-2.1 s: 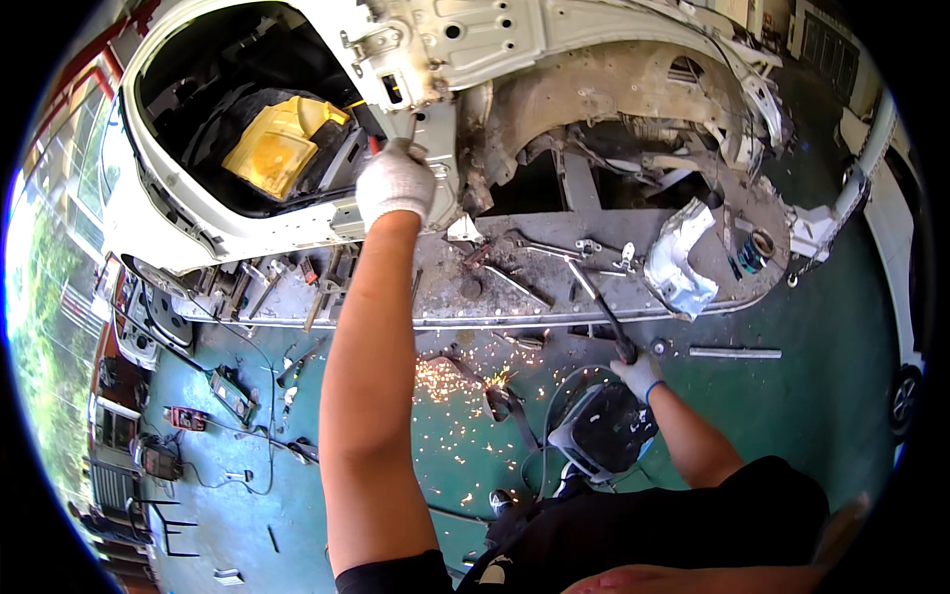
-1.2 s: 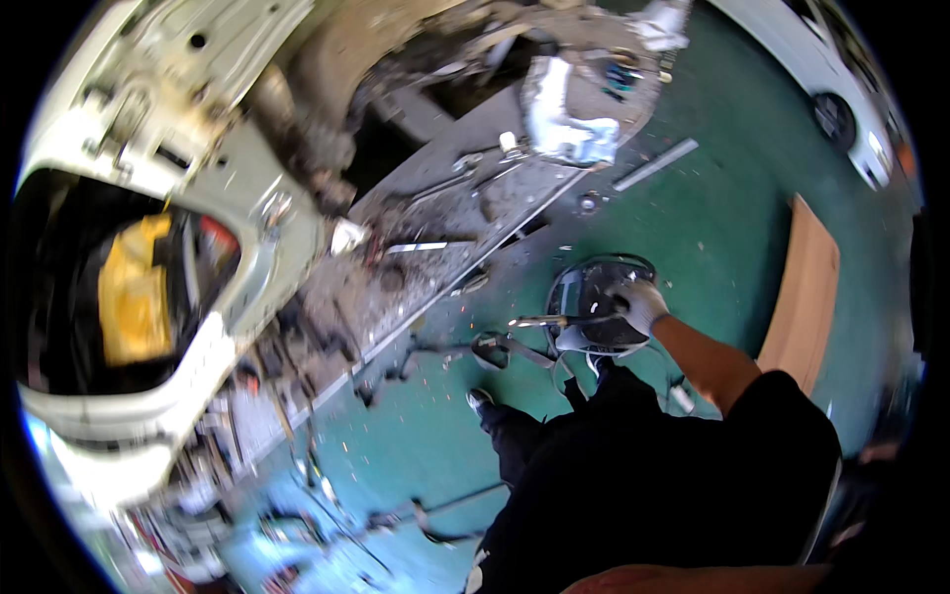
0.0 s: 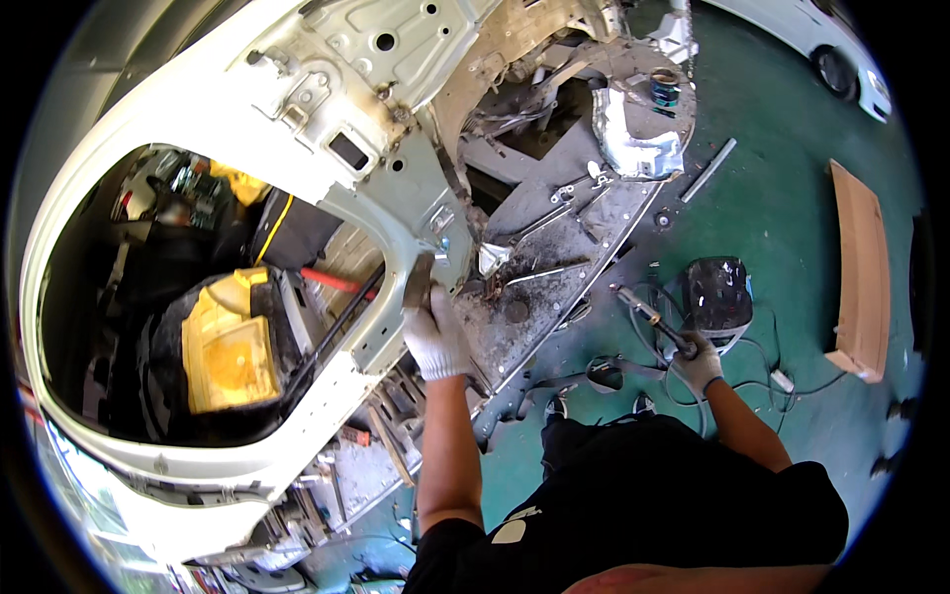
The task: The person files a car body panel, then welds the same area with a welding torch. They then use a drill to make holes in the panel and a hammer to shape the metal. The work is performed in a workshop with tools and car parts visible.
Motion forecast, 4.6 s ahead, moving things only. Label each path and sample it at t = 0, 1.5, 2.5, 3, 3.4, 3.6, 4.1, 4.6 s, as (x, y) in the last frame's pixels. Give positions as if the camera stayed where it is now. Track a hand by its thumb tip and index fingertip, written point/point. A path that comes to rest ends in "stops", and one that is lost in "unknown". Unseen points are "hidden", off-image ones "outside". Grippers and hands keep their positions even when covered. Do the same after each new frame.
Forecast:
metal body hammer: (420, 285) (390, 202) (422, 179) (428, 150) (452, 155) (515, 288) (483, 472) (478, 444)
welding torch with red and black handle: (663, 327) (633, 382) (622, 390) (624, 394) (648, 378) (651, 375) (621, 381) (581, 380)
left hand: (436, 284)/(421, 261) (394, 216)/(385, 212) (424, 187)/(414, 189) (453, 152)/(444, 156) (461, 166)/(453, 172) (513, 299)/(508, 297) (492, 472)/(491, 485) (490, 440)/(485, 450)
right hand: (677, 357)/(681, 339) (636, 412)/(649, 395) (632, 413)/(642, 397) (636, 414)/(646, 398) (653, 412)/(661, 393) (655, 407)/(664, 389) (634, 405)/(641, 384) (605, 392)/(611, 376)

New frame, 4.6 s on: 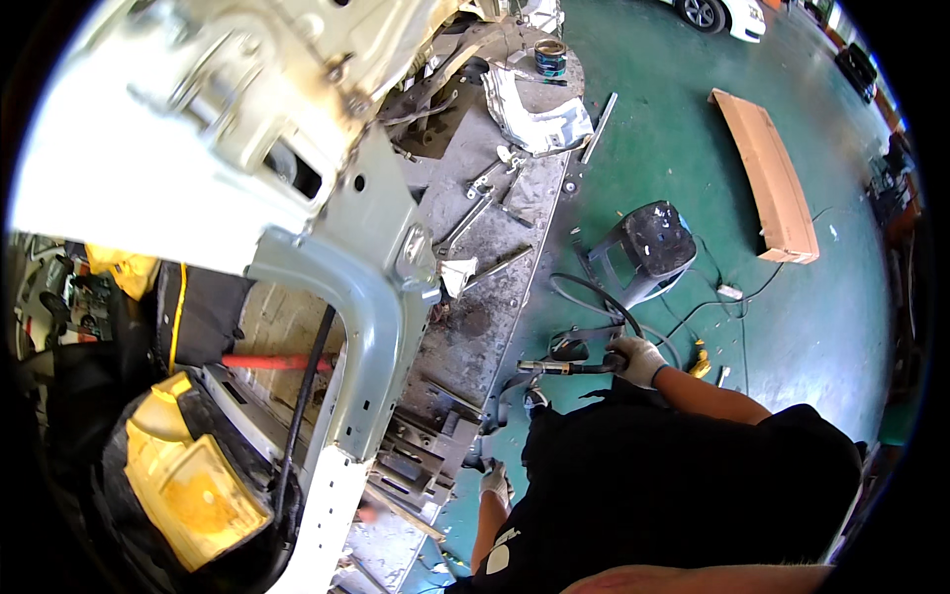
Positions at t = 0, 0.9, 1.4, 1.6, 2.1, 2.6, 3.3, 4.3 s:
metal body hammer: (491, 469) (579, 496) (603, 455) (606, 462) (606, 474) (610, 462) (607, 444) hidden
welding torch with red and black handle: (583, 367) (667, 204) (653, 205) (618, 148) (586, 228) (566, 179) (526, 152) (468, 156)
left hand: (500, 460)/(501, 472) (596, 481)/(585, 490) (610, 438)/(606, 445) (601, 444)/(597, 448) (593, 462)/(579, 471) (625, 447)/(612, 446) (628, 428)/(617, 434) (656, 428)/(650, 435)
right hand: (612, 368)/(611, 351) (642, 264)/(636, 254) (634, 256)/(624, 235) (618, 200)/(609, 176) (600, 258)/(601, 243) (581, 254)/(578, 240) (547, 238)/(546, 228) (485, 213)/(487, 211)

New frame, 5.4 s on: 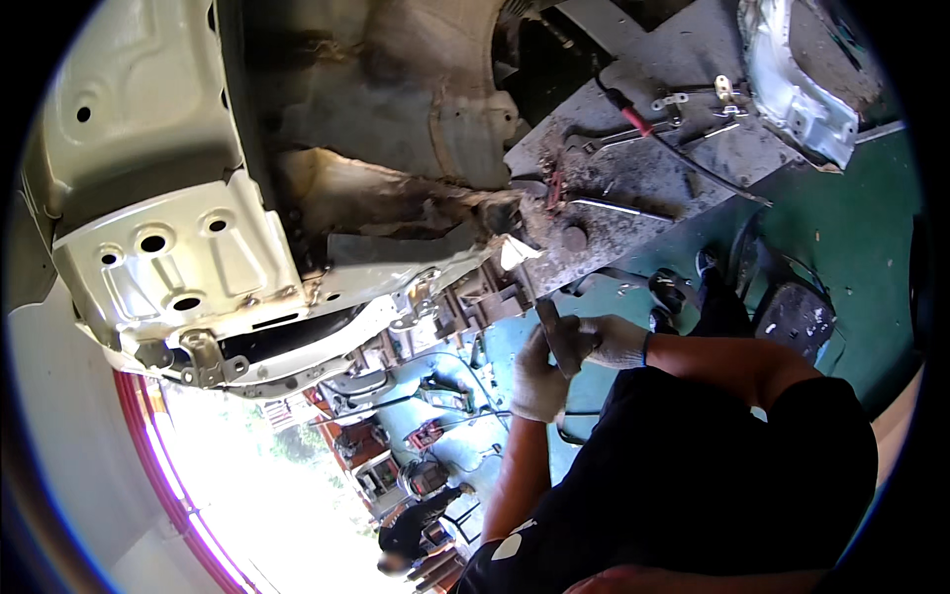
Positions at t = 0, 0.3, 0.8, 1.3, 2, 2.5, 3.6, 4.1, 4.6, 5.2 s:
metal body hammer: (558, 339) (528, 237) (387, 254) (424, 263) (465, 249) (486, 264) (528, 273) (488, 249) (469, 239) hidden
left hand: (582, 346)/(573, 326) (252, 392)/(243, 372) (123, 313)/(79, 311) (121, 316)/(75, 322) (122, 313)/(80, 316) (122, 309)/(83, 315) unknown
right hand: (564, 348)/(561, 340) (534, 275)/(537, 283) (417, 294)/(439, 321) (435, 297)/(451, 338) (462, 281)/(467, 308) (482, 299)/(493, 323) (510, 308)/(529, 325) (464, 291)/(476, 303) (440, 304)/(454, 314) (682, 315)/(693, 318)

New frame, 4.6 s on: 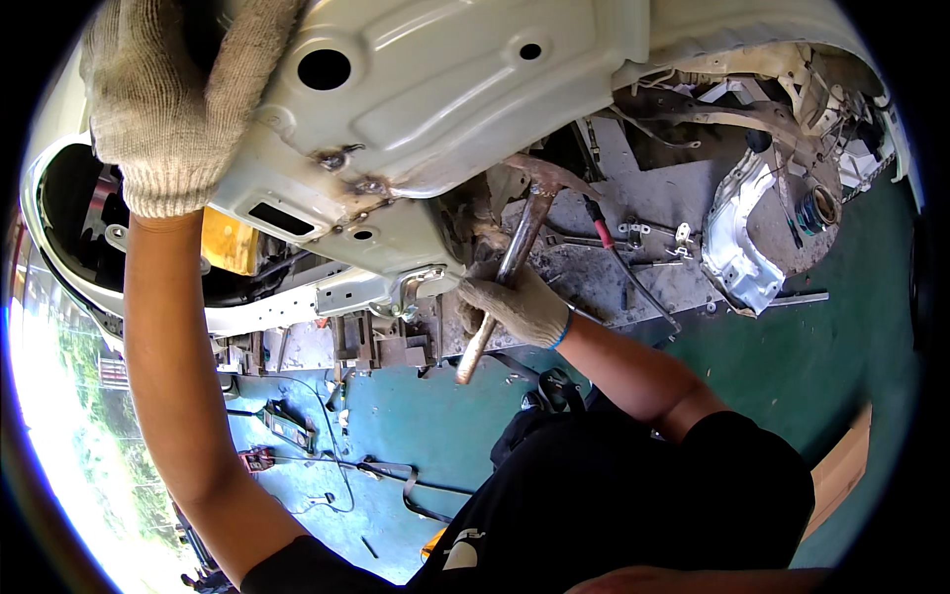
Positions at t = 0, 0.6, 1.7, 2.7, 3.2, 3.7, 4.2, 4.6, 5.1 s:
yellow electric drill: hidden (585, 515) (585, 515) (585, 515) (585, 515) (586, 518) (540, 569) (563, 566) (553, 476)
right hand: (457, 299)/(462, 315) (601, 397)/(606, 403) (467, 534)/(463, 530) (488, 553)/(488, 546) (543, 511)/(538, 512) (566, 505)/(561, 503) (507, 568)/(507, 567) (547, 592)/(557, 587) (580, 506)/(615, 483)

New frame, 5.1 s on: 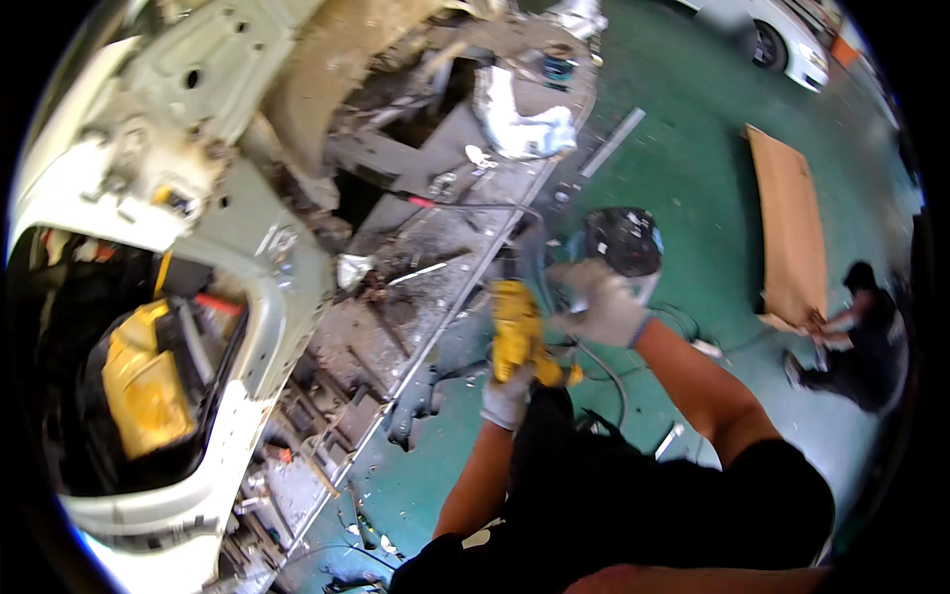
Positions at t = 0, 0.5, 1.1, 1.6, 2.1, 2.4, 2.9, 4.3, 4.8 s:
yellow electric drill: (515, 330) (427, 281) (440, 271) (428, 200) (402, 169) (404, 176) (363, 107) (343, 92) (344, 92)
left hand: (533, 364)/(521, 335) (461, 324)/(442, 304) (200, 279)/(192, 276) (215, 260)/(208, 271) (219, 281)/(211, 280) (218, 302)/(222, 288) (204, 315)/(206, 307) (244, 300)/(251, 309) (245, 295)/(252, 307)
right hand: (560, 320)/(557, 272) (472, 327)/(467, 302) (489, 303)/(480, 291) (481, 233)/(473, 215) (441, 184)/(439, 186) (450, 175)/(444, 185) (414, 134)/(381, 133) (395, 109)/(367, 114) (393, 111)/(368, 115)

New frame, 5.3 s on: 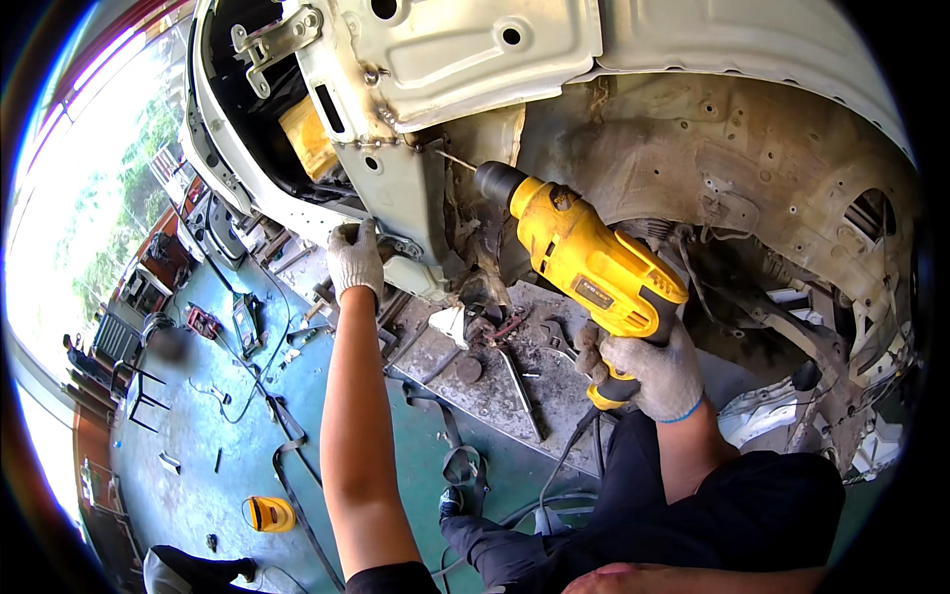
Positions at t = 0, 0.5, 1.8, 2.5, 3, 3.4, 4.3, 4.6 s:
yellow electric drill: (588, 258) (582, 262) (565, 299) (556, 304) (555, 300) (556, 299) (575, 305) (550, 315)
left hand: (371, 217)/(367, 226) (370, 219)/(367, 227) (355, 220)/(355, 224) stops
right hand: (608, 348)/(596, 300) (603, 350)/(582, 306) (588, 371)/(573, 336) (576, 371)/(565, 336) (576, 373)/(570, 337) (578, 371)/(570, 338) (600, 373)/(583, 335) (575, 386)/(561, 345)

